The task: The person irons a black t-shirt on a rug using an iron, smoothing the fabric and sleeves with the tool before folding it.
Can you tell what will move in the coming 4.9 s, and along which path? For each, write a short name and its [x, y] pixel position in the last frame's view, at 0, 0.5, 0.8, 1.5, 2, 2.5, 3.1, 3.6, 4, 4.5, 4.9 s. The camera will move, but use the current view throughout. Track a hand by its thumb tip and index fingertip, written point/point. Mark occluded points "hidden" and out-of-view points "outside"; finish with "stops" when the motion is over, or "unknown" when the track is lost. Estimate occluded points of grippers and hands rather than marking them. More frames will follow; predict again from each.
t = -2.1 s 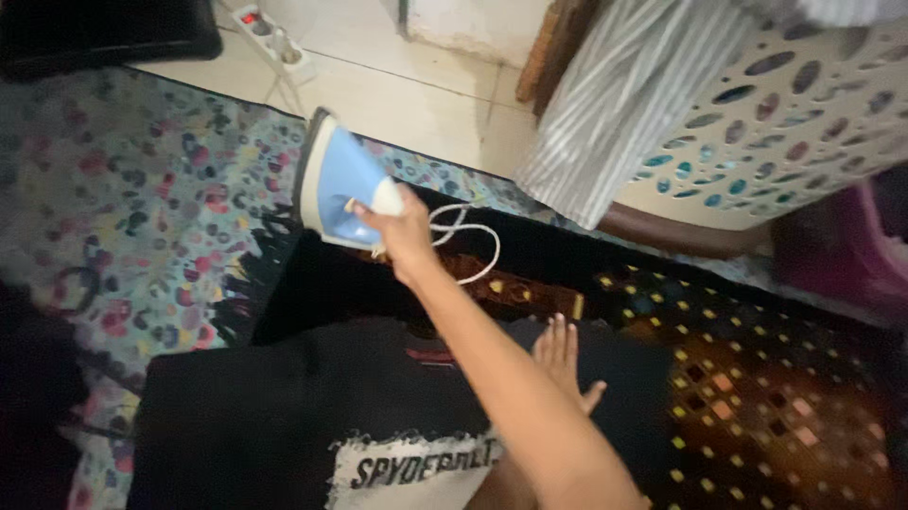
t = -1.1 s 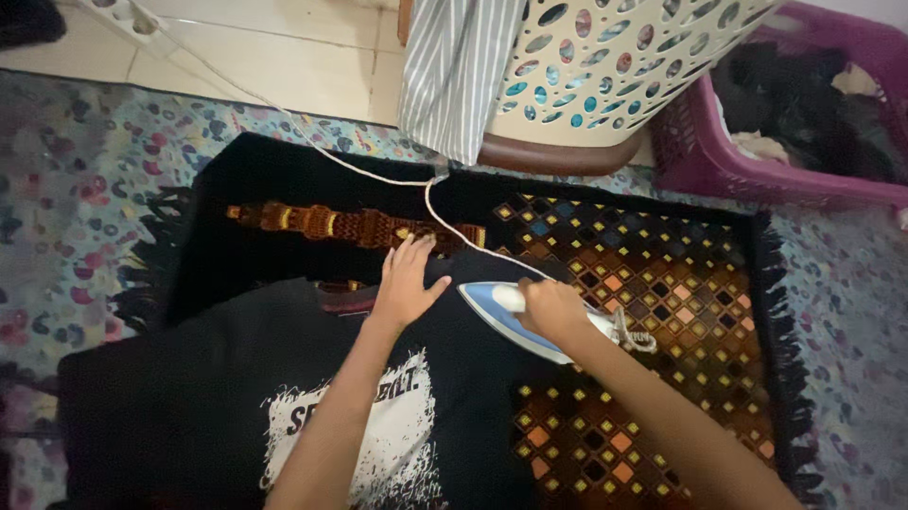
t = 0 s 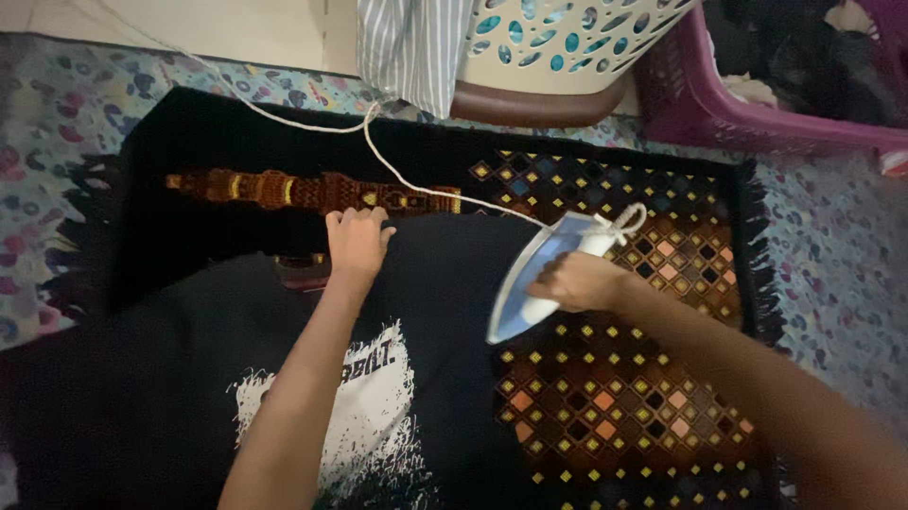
blue and white iron: [546, 276] [555, 260] [575, 239] [515, 275] [527, 273] [526, 260] [509, 224] [500, 257] [471, 214] [414, 160] [492, 276]
left hand: [393, 230]/[383, 219] [485, 416]/[473, 392] [472, 415]/[469, 393] [480, 412]/[475, 388] [478, 408]/[473, 388] [484, 402]/[471, 388] [424, 321]/[403, 283] [422, 320]/[403, 282] [424, 321]/[403, 283] [423, 324]/[403, 285] [416, 322]/[395, 284]
right hand: [542, 289]/[525, 284] [558, 284]/[548, 275] [575, 258]/[566, 254] [538, 291]/[527, 293] [547, 295]/[541, 295] [543, 283]/[539, 278] [509, 245]/[504, 223] [482, 252]/[495, 210] [453, 201]/[473, 161] [426, 169]/[433, 121] [472, 254]/[491, 218]

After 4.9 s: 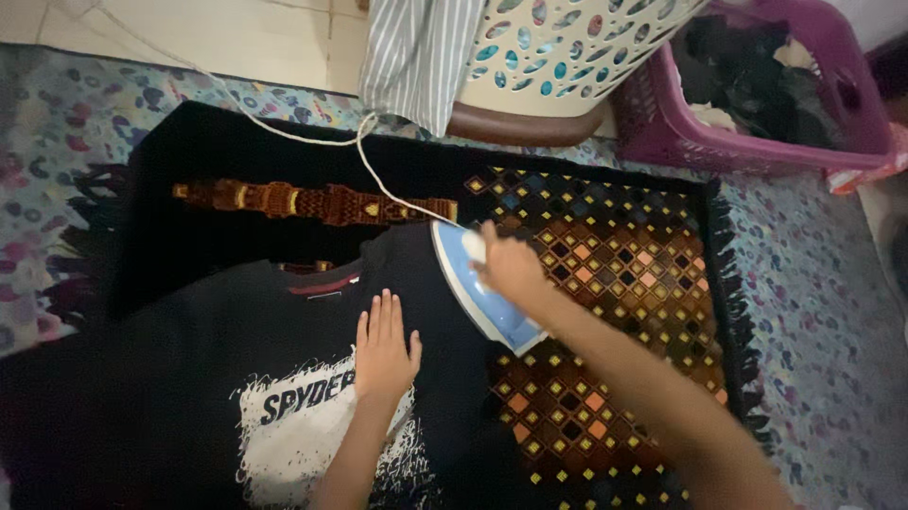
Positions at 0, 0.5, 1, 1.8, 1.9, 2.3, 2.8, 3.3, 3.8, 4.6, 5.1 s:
blue and white iron: [488, 286] [505, 278] [528, 205] [200, 133] [201, 136] [213, 139] stops
black t-shirt with white print: [315, 404] [315, 404] [315, 404] [315, 404] [315, 404] [315, 404] [324, 400] [478, 509] [626, 412] [590, 390] [492, 405]
left hand: [414, 333]/[392, 296] [411, 335]/[390, 298] [413, 335]/[390, 298] [424, 331]/[402, 294] [422, 329]/[399, 291] [419, 334]/[393, 296] [417, 308]/[377, 302] [614, 488]/[569, 421] [343, 127]/outside outside outside
right hand: [468, 266]/[485, 231] [483, 265]/[492, 236] [500, 213]/[510, 178] [239, 151]/[252, 129] [248, 164]/[259, 137] [429, 231]/[437, 205] [427, 389]/[413, 358] [519, 347]/[491, 294] [840, 153]/[864, 124] [767, 498]/[757, 469] outside/[645, 506]

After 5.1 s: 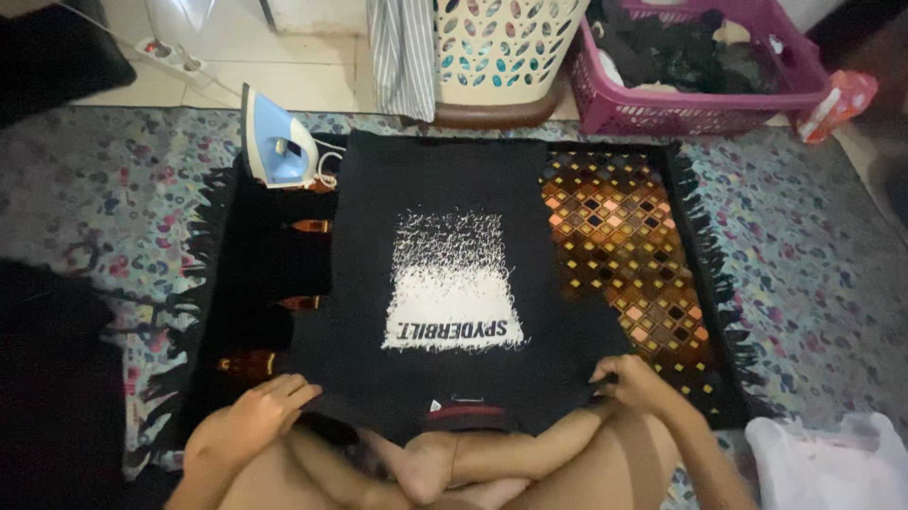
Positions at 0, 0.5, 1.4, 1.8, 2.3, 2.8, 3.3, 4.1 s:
black t-shirt with white print: [451, 290] [453, 323] [455, 341] [456, 345] [448, 325] [449, 294] [443, 279] [443, 279]
left hand: [297, 409]/[319, 388] [334, 433]/[342, 416] [355, 353]/[330, 352] [325, 378]/[312, 379] [321, 292]/[310, 298] [333, 190]/[320, 191] [353, 166]/[336, 152] [502, 225]/[500, 197]
right hand: [601, 391]/[594, 380] [596, 443]/[598, 438] [555, 341]/[568, 333] [561, 345]/[573, 337] [558, 266]/[563, 265] [536, 180]/[536, 179] [545, 175]/[552, 168] [539, 240]/[543, 243]

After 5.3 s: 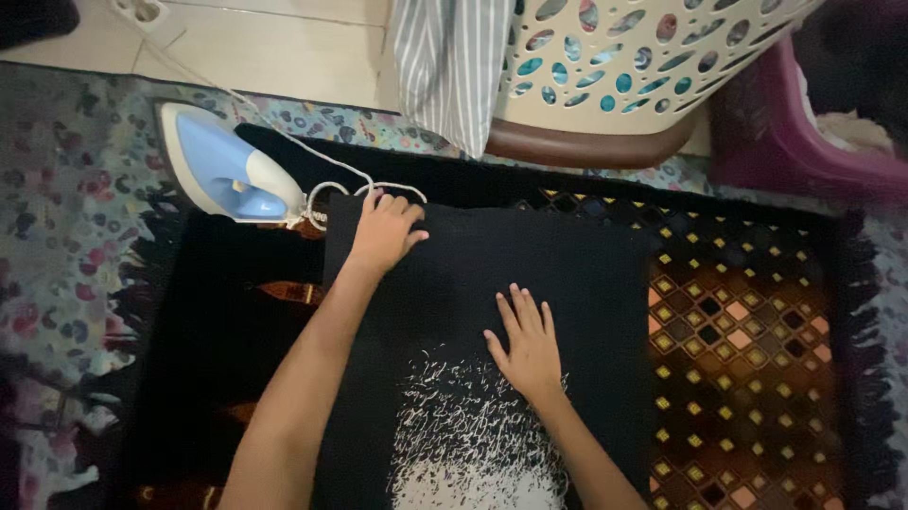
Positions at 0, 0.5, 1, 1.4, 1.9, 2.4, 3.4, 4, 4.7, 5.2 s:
blue and white iron: [227, 170] [227, 170] [238, 150] outside [431, 408] [406, 419] [379, 291] [368, 295] [362, 242] [348, 375]
left hand: [422, 234]/[417, 217] [429, 373]/[426, 344] [416, 380]/[409, 331] [418, 384]/[410, 335] [357, 416]/[317, 383] [341, 481]/[323, 471] [337, 494]/[325, 489] [357, 357]/[343, 356] [346, 375]/[337, 398] [349, 424]/[336, 413]
right hand: [488, 333]/[503, 296] [466, 288]/[485, 254] [267, 162]/[284, 135] outside [459, 363]/[451, 322] [407, 415]/[433, 371] [382, 264]/[418, 240] [373, 270]/[407, 245] [356, 209]/[394, 195] [354, 347]/[383, 314]

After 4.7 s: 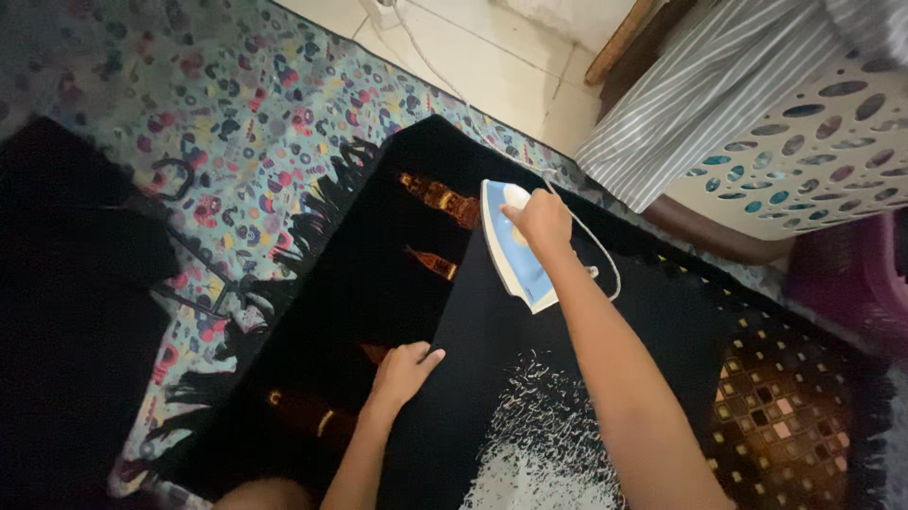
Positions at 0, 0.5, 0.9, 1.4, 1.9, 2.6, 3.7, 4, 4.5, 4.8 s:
blue and white iron: [521, 244] [500, 346] [473, 423] [509, 313] [543, 249] [590, 344] [553, 301] [556, 258] [551, 255] [544, 263]
left hand: [441, 352]/[425, 370] [430, 397]/[414, 383] [395, 464]/[380, 467] [400, 461]/[379, 419] [491, 358]/[476, 310] [484, 364]/[472, 315] [493, 358]/[469, 309] stops
right hand: [500, 211]/[533, 212] [473, 330]/[502, 310] [440, 429]/[462, 390] [487, 294]/[519, 277] [528, 226]/[560, 216] [570, 335]/[597, 319] [536, 287]/[566, 268] [537, 230]/[568, 225] [534, 221]/[564, 222] [522, 231]/[549, 215]

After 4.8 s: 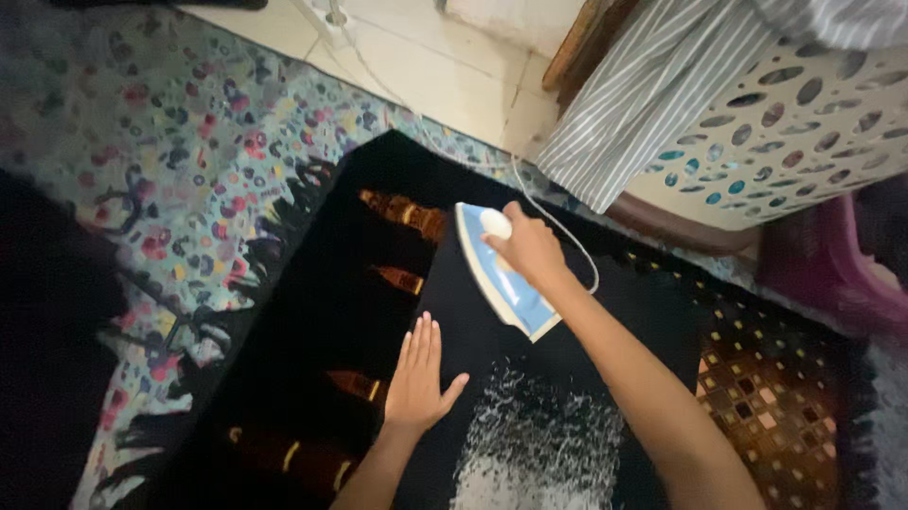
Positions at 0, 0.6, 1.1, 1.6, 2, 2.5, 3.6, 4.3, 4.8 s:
blue and white iron: [508, 269] [481, 274] [481, 253] [535, 349] [598, 356] [613, 327] [634, 435] [619, 355] [612, 352]
left hand: [465, 373]/[431, 322] [467, 377]/[425, 322] [469, 377]/[428, 320] [460, 372]/[427, 323] [456, 374]/[427, 327] [453, 370]/[425, 322] [626, 462]/[678, 427] [633, 361]/[624, 333] [622, 353]/[610, 327]
right hand: [482, 238]/[508, 219] [453, 241]/[475, 223] [456, 224]/[480, 206] [509, 333]/[525, 312] [575, 344]/[606, 331] [605, 333]/[617, 307] [647, 464]/[666, 430] [623, 469]/[623, 469] [641, 365]/[640, 365]

